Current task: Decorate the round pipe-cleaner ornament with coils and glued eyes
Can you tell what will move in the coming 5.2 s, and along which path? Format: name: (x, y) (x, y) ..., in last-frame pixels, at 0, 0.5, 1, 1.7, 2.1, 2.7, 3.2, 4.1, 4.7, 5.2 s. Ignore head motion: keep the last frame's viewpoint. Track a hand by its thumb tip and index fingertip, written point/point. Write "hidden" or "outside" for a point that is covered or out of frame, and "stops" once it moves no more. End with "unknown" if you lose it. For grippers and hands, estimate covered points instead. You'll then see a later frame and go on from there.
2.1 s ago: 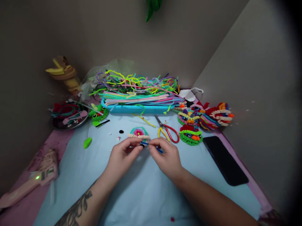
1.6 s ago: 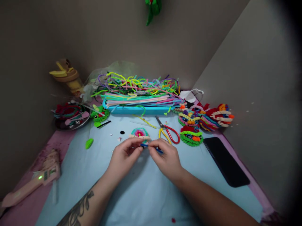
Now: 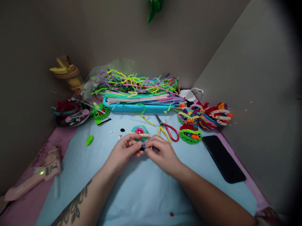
left hand: (145, 143)/(142, 138) (142, 143)/(142, 145) (140, 148)/(142, 148) (142, 143)/(142, 148) (142, 142)/(144, 148) (141, 145)/(144, 142) (141, 146)/(143, 149) (141, 140)/(143, 144) (142, 147)/(146, 146) (142, 149)/(144, 153)
right hand: (148, 148)/(146, 153) (148, 149)/(146, 153) (147, 148)/(144, 151) (144, 145)/(146, 145) (145, 143)/(147, 144) (148, 145)/(147, 148) (147, 146)/(145, 147) (144, 142)/(146, 143) (149, 152)/(149, 154) (148, 151)/(149, 153)

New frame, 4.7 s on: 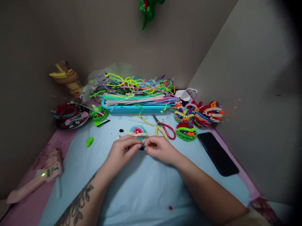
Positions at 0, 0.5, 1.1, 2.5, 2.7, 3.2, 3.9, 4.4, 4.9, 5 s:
blue pipe-cleaner coil with black eye: (143, 147) (142, 146) (141, 142) (141, 142) (140, 140) (137, 138) (138, 138) (141, 141) (144, 145) (144, 145)
left hand: (140, 145)/(144, 144) (140, 147)/(142, 151) (139, 141)/(138, 147) (141, 144)/(140, 148) (140, 141)/(140, 145) (138, 138)/(139, 143) (139, 139)/(139, 143) (140, 143)/(140, 147) (142, 147)/(142, 152) (142, 146)/(142, 151)
right hand: (147, 149)/(147, 151) (146, 149)/(147, 151) (143, 145)/(141, 143) (145, 142)/(142, 142) (145, 142)/(141, 139) (142, 146)/(137, 138) (143, 143)/(139, 139) (149, 139)/(145, 135) (145, 142)/(145, 145) (144, 142)/(145, 145)

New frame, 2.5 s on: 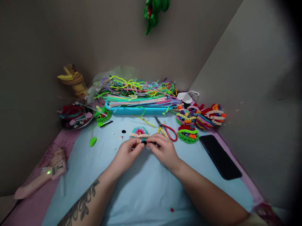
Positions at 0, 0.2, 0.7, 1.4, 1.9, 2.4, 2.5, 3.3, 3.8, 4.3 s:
right hand: (148, 143)/(144, 142) (148, 143)/(144, 139) (145, 146)/(140, 139) (146, 143)/(142, 140) (152, 140)/(147, 136) (147, 142)/(148, 146) (147, 143)/(148, 146) (146, 142)/(148, 142) (147, 141)/(150, 145) (146, 142)/(150, 146)

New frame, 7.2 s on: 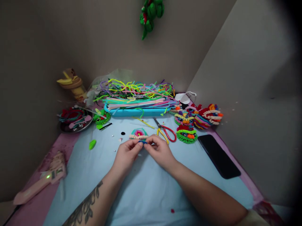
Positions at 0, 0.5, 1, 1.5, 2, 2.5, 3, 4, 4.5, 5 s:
blue pipe-cleaner coil with black eye: (143, 142) (138, 143) (121, 133) (103, 132) (109, 136) (104, 135) (120, 144) (128, 144) stops
scissors with red and yellow handles: (163, 131) (163, 131) (160, 138) (120, 159) (120, 150) (125, 142) (155, 134) (159, 136) stops
left hand: (144, 143)/(143, 146) (139, 142)/(138, 146) (123, 134)/(119, 131) (104, 134)/(101, 134) (110, 137)/(108, 137) (105, 135)/(101, 134) (121, 143)/(116, 143) (127, 144)/(125, 143) (129, 145)/(130, 141) (127, 144)/(130, 142)
right hand: (145, 144)/(146, 145) (163, 134)/(165, 134) (160, 144)/(162, 138) (113, 166)/(124, 166) (111, 156)/(120, 159) (122, 148)/(131, 149) (154, 138)/(153, 135) (131, 147)/(127, 142) (132, 144)/(130, 140) (133, 141)/(130, 140)

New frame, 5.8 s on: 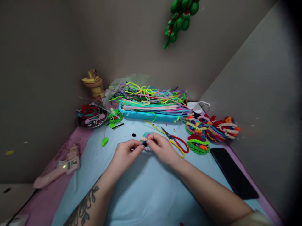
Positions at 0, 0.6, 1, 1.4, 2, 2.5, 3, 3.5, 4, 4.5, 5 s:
blue pipe-cleaner coil with black eye: (144, 143) (148, 152) (149, 158) (146, 143) (145, 142) stops
left hand: (144, 146)/(145, 149) (138, 155)/(148, 152) (133, 157)/(145, 156) (143, 145)/(145, 147) (143, 142)/(142, 146) (144, 142)/(143, 147) (145, 143)/(144, 146) (144, 142)/(144, 145) stops
right hand: (147, 140)/(149, 145) (154, 152)/(149, 155) (156, 158)/(153, 164) (149, 141)/(151, 146) (146, 140)/(150, 145) (146, 138)/(149, 144) (146, 138)/(148, 144) (147, 137)/(148, 143) (146, 138)/(148, 143) (145, 138)/(148, 144) (160, 140)/(158, 139)

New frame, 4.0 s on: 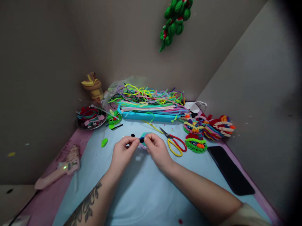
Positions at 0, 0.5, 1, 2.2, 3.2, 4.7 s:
left hand: (139, 140)/(140, 143) (140, 141)/(140, 145) (140, 142)/(141, 143) (138, 141)/(141, 140) (146, 145)/(143, 144) (138, 140)/(139, 142)
right hand: (144, 137)/(146, 142) (143, 138)/(146, 143) (158, 140)/(156, 139) (154, 148)/(148, 142) stops

